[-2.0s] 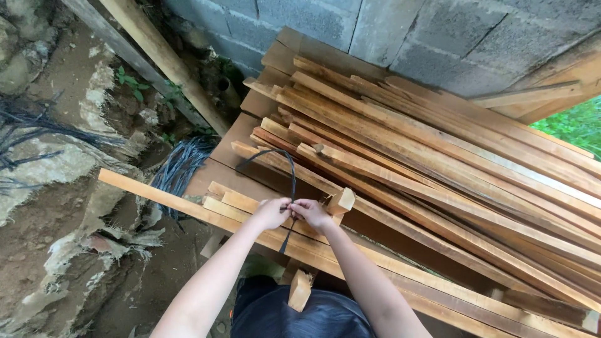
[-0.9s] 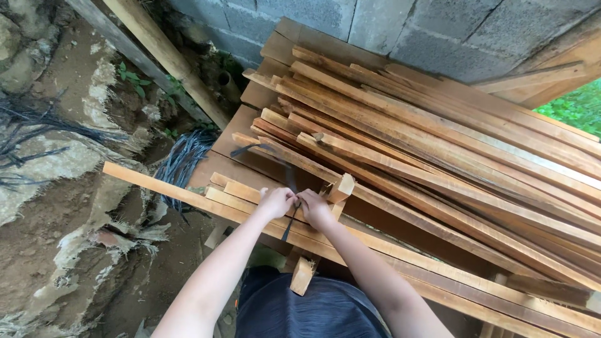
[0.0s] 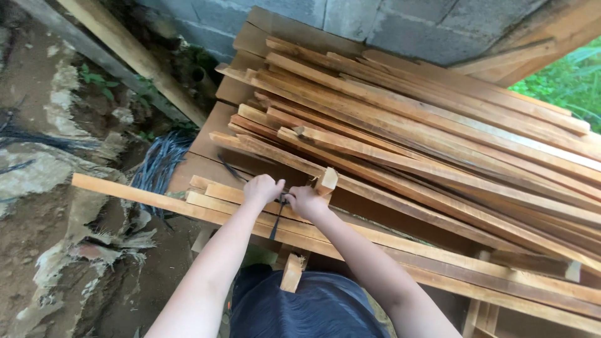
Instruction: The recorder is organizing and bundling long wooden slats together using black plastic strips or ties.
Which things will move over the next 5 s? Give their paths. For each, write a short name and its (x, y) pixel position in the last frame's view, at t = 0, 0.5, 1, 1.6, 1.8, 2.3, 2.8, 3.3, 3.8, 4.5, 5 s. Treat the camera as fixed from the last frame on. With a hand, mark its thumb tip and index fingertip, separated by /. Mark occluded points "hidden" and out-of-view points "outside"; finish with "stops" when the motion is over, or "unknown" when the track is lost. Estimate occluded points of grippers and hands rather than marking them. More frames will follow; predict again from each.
black plastic tie strip: (283, 199) (279, 212) (280, 211) (279, 210) (283, 211) (281, 207) (285, 201) (285, 199) (282, 206) stops
left hand: (279, 182)/(270, 189) (264, 180)/(264, 186) (265, 179)/(263, 184) (267, 175)/(270, 180) (269, 172)/(270, 179) (283, 169)/(273, 179) (286, 201)/(282, 202) (285, 201)/(280, 203) (252, 211)/(239, 229) (265, 201)/(262, 222) (207, 209)/(202, 214)
right hand: (288, 197)/(292, 201) (290, 229)/(298, 232) (293, 228)/(296, 232) (298, 228)/(296, 236) (299, 228)/(296, 237) (282, 195)/(279, 194) (285, 183)/(281, 189) (288, 181)/(285, 185) (267, 201)/(283, 208) (259, 202)/(279, 197) (212, 175)/(219, 166)

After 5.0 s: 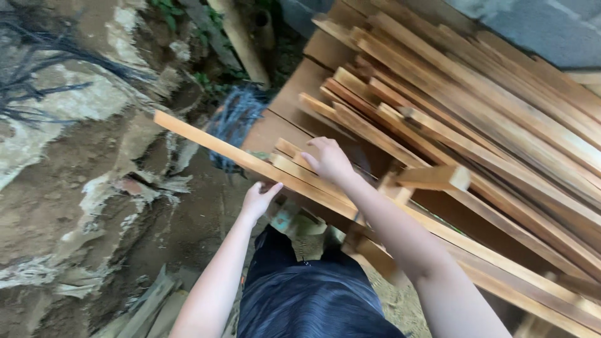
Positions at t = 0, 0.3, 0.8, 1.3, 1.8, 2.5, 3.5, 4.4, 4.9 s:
black plastic tie strip: hidden hidden (250, 121) (273, 110) (349, 151) (450, 252) (495, 312) (511, 322) (507, 337)
bundle of long wooden slats: (418, 239) (418, 239) (418, 239) (418, 239) (418, 239) (418, 239) (418, 239) (448, 287) (441, 292)
left hand: (284, 185)/(273, 187) (242, 161)/(242, 168) (236, 123)/(234, 125) (241, 133)/(250, 128) (291, 143)/(296, 141) (372, 228)/(372, 223) (475, 307)/(475, 271) (489, 326)/(474, 288) (483, 336)/(477, 295)
right hand: (304, 155)/(309, 146) (252, 132)/(257, 127) (253, 119)/(260, 126) (273, 117)/(270, 116) (340, 130)/(337, 132) (452, 251)/(445, 248) (499, 324)/(477, 325) (518, 332)/(498, 332) outside

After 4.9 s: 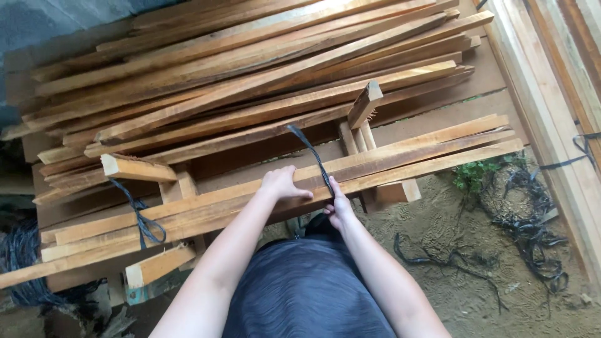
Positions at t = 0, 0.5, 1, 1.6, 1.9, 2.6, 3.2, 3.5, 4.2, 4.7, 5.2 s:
black plastic tie strip: (326, 177) (326, 175) (327, 176) (331, 202) (324, 231) (294, 161) (316, 160) (324, 152) (317, 147) (319, 150) (323, 149)
left hand: (311, 195)/(295, 170) (302, 211)/(297, 168) (303, 210)/(297, 167) (304, 210)/(297, 167) (303, 209)/(297, 167) (312, 162)/(299, 172) (320, 145)/(323, 156) (325, 146)/(327, 157) (323, 150)/(320, 152) (326, 147)/(326, 153) (328, 148)/(325, 158)
right hand: (331, 173)/(329, 188) (332, 173)/(329, 188) (333, 174)/(330, 192) (347, 214)/(342, 214) (351, 243)/(350, 247) (326, 210)/(325, 205) (322, 221)/(326, 221) (334, 201)/(337, 207) (320, 161)/(318, 159) (321, 156)/(316, 156) (325, 152)/(319, 155)

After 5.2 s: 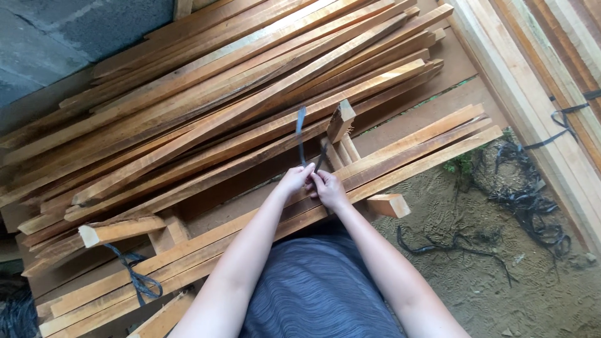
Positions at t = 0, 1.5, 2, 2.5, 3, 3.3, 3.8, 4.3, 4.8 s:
black plastic tie strip: (309, 170) (308, 182) (308, 180) (307, 171) (310, 185) (309, 190) (310, 191) (309, 189) (314, 184)
left hand: (315, 167)/(313, 176) (313, 178)/(309, 179) (312, 176)/(307, 179) (306, 165)/(307, 170) (302, 167)/(308, 173) (302, 170)/(307, 173) (319, 181)/(315, 185) (314, 174)/(314, 182) (307, 176)/(313, 183)
right hand: (311, 174)/(305, 177) (314, 192)/(313, 195) (315, 187)/(311, 183) (309, 172)/(306, 177) (315, 196)/(317, 200) (314, 199)/(312, 200) (314, 198)/(313, 198) (315, 203)/(315, 204) (319, 194)/(320, 199)

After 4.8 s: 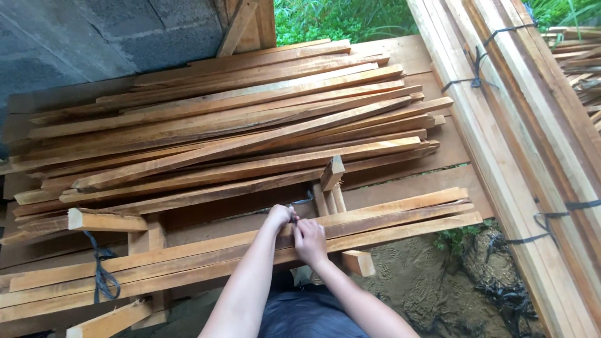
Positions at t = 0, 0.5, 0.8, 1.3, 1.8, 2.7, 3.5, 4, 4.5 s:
left hand: (291, 208)/(295, 216) (296, 206)/(291, 211) (289, 204)/(294, 211) (291, 205)/(295, 211) (292, 200)/(292, 201) (290, 214)/(298, 211) (296, 211)/(298, 207) (297, 212)/(298, 211) (297, 208)/(291, 211)
right hand: (292, 226)/(293, 231) (293, 219)/(295, 231) (287, 225)/(290, 235) (285, 225)/(285, 233) (298, 208)/(293, 207) (291, 212)/(288, 213) (294, 209)/(301, 204) (300, 213)/(298, 213) (299, 213)/(294, 214)

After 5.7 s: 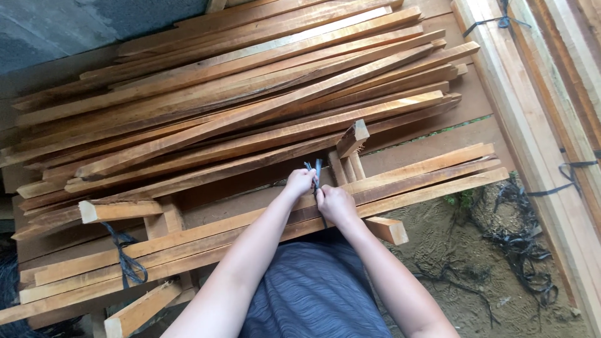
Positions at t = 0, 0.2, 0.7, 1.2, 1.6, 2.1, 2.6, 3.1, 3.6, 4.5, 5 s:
left hand: (318, 172)/(318, 181) (313, 170)/(314, 177) (313, 168)/(311, 178) (307, 165)/(313, 173) (300, 167)/(306, 170) (316, 161)/(317, 169) (315, 189)/(313, 188) (312, 196)/(311, 196) (318, 193)/(315, 193) (315, 194)/(314, 192) (314, 197)/(313, 198)
right hand: (319, 192)/(325, 199) (319, 210)/(323, 216) (325, 209)/(323, 211) (330, 194)/(324, 195) (325, 208)/(319, 213) (314, 189)/(317, 181) (312, 173)/(313, 177) (304, 174)/(304, 177) (314, 184)/(319, 193) (308, 181)/(312, 180) (307, 180)/(308, 186)

